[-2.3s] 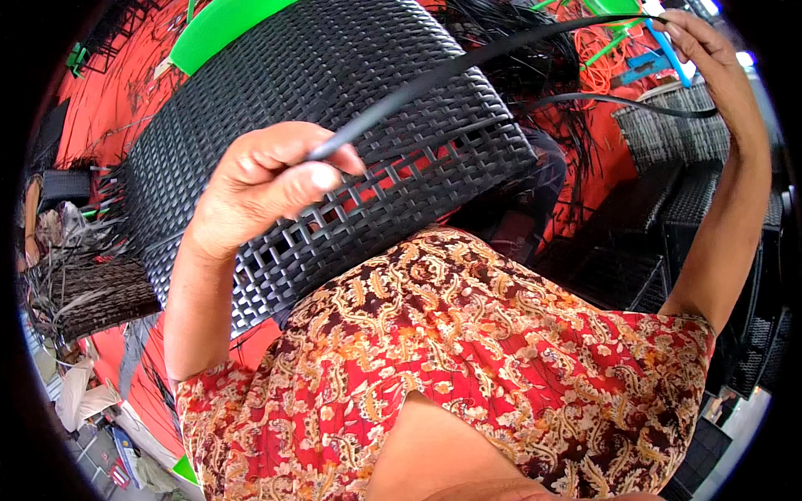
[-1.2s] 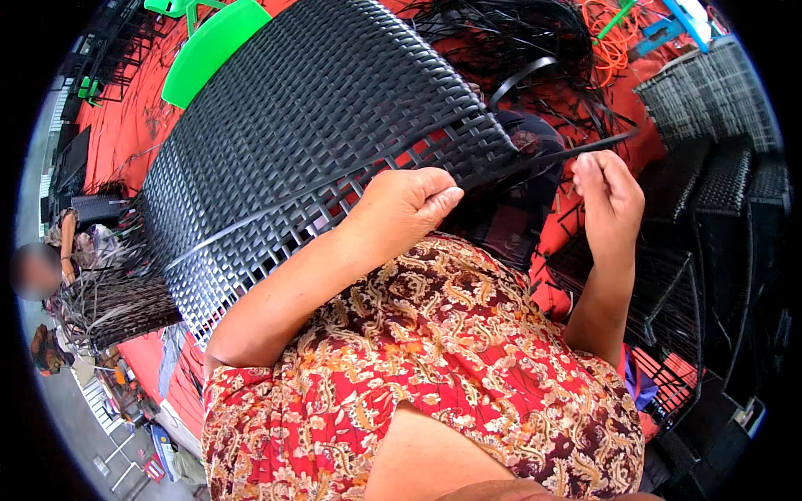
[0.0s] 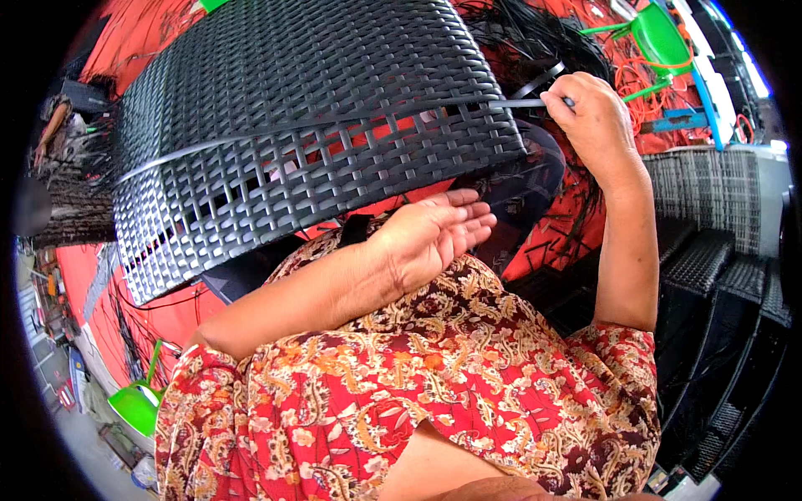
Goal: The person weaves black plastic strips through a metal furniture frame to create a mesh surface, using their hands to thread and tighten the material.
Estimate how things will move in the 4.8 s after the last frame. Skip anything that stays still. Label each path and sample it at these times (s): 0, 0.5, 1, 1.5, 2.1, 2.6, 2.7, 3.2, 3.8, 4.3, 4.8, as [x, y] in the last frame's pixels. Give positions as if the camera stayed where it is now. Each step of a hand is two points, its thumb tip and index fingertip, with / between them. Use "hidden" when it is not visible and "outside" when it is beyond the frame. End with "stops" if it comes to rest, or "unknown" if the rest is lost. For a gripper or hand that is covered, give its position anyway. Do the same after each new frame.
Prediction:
long black plastic weaving strip: [357, 115] [348, 109] [355, 101] [348, 103] [346, 101] [340, 101] [339, 101] [323, 96] [313, 102] [290, 116] [238, 123]
right hand: [549, 95]/[563, 98] [553, 86]/[562, 90] [544, 73]/[556, 75] [527, 72]/[533, 69] [525, 70]/[525, 70] [514, 75]/[519, 74] [509, 78]/[519, 77] [509, 73]/[510, 60] [482, 75]/[497, 70] [442, 68]/[453, 72] [385, 110]/[383, 89]

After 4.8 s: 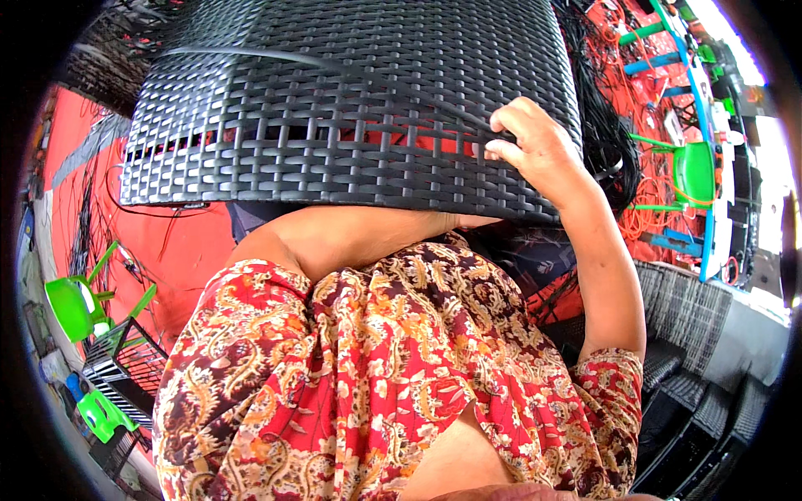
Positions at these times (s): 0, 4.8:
long black plastic weaving strip: [357, 74] [443, 67]
right hand: [495, 147]/[503, 129] [585, 119]/[600, 128]

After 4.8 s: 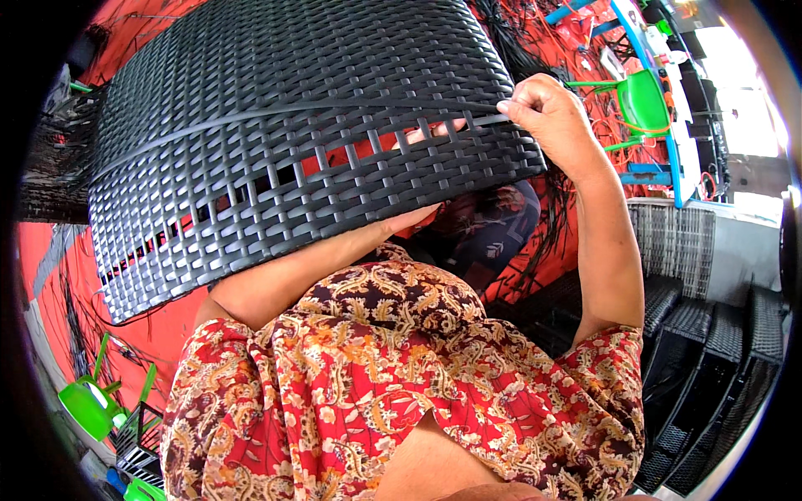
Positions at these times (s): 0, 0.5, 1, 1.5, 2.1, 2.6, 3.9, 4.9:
long black plastic weaving strip: [345, 103] [337, 102] [319, 97] [301, 115] [298, 112] [290, 109] [286, 109] [249, 122]
right hand: [500, 109]/[520, 112] [492, 114]/[510, 115] [478, 123]/[482, 108] [452, 116]/[453, 112] [464, 114]/[471, 95] [457, 127]/[459, 114] [441, 128]/[445, 120] [362, 153]/[363, 144]

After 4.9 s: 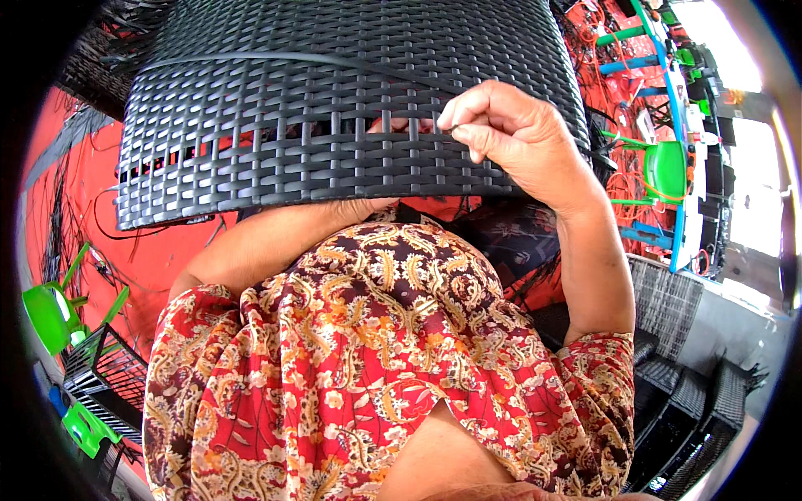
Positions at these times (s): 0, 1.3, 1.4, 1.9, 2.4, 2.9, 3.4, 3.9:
long black plastic weaving strip: [357, 64] [345, 60] [344, 59] [331, 59] [340, 62] [344, 61] [339, 62] [336, 60]
left hand: [425, 150]/[440, 131] [397, 165]/[408, 136] [399, 165]/[410, 133] [359, 131]/[390, 128] [351, 127]/[382, 120] [345, 130]/[371, 122] [346, 139]/[369, 132] [353, 156]/[369, 138]
right hand: [454, 133]/[456, 126] [446, 131]/[443, 118] [444, 132]/[442, 119] [408, 118]/[404, 109] [422, 126]/[438, 131] [422, 131]/[434, 127] [394, 130]/[393, 122] [371, 123]/[372, 121]

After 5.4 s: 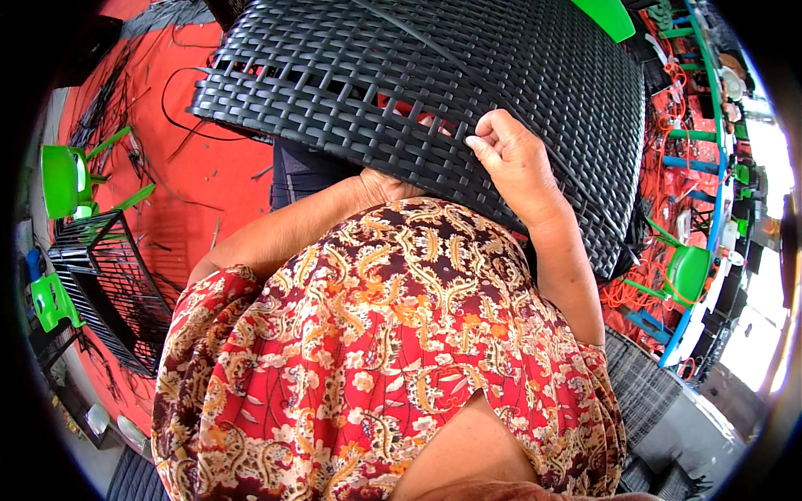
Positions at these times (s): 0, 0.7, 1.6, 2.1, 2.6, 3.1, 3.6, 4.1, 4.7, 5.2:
long black plastic weaving strip: [457, 63] [431, 50] [422, 39] [419, 36] [416, 32] [417, 30] [394, 106] [406, 109] [385, 85] [362, 75]
left hand: [403, 122]/[434, 123] [427, 116]/[437, 136] [388, 120]/[404, 114] [387, 116]/[412, 107] [378, 109]/[399, 101] [272, 121]/[345, 83] [350, 114]/[363, 87] [350, 116]/[361, 90] [367, 100]/[382, 78] [337, 103]/[361, 81]
right hand: [472, 144]/[485, 137] [414, 117]/[414, 112] [434, 130]/[442, 119] [418, 121]/[429, 112] [420, 120]/[424, 115] [413, 111]/[411, 105] [402, 101]/[408, 91] [412, 108]/[421, 98] [401, 84]/[395, 79] [360, 74]/[358, 74]

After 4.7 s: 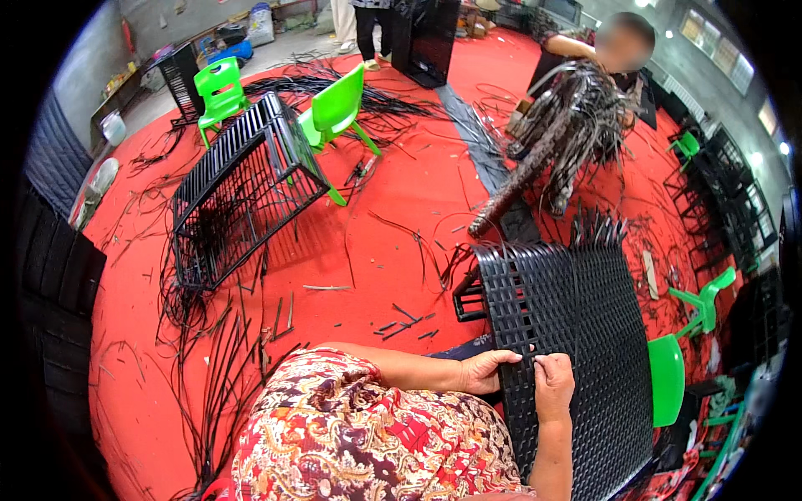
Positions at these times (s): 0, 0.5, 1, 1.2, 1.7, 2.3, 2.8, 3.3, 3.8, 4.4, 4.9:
long black plastic weaving strip: [534, 359] [532, 346] [528, 337] [528, 336] [526, 347] [524, 335] [522, 316] [532, 328] [519, 323] [520, 309] [521, 303]
left hand: [519, 358]/[533, 353] [509, 344]/[525, 346] [505, 317]/[517, 316] [506, 326]/[518, 321] [506, 327]/[514, 324] [503, 334]/[517, 331] [499, 296]/[513, 296] [501, 304]/[514, 305] [499, 304]/[508, 307] [494, 292]/[511, 299] [499, 292]/[511, 298]
right hand: [539, 366]/[540, 362] [531, 344]/[531, 343] [534, 334]/[530, 337] [536, 332]/[533, 331] [524, 351]/[532, 351] [527, 340]/[530, 333] [526, 321]/[525, 316] [534, 326]/[534, 326] [517, 327]/[525, 323] [523, 316]/[526, 313] [525, 301]/[528, 297]

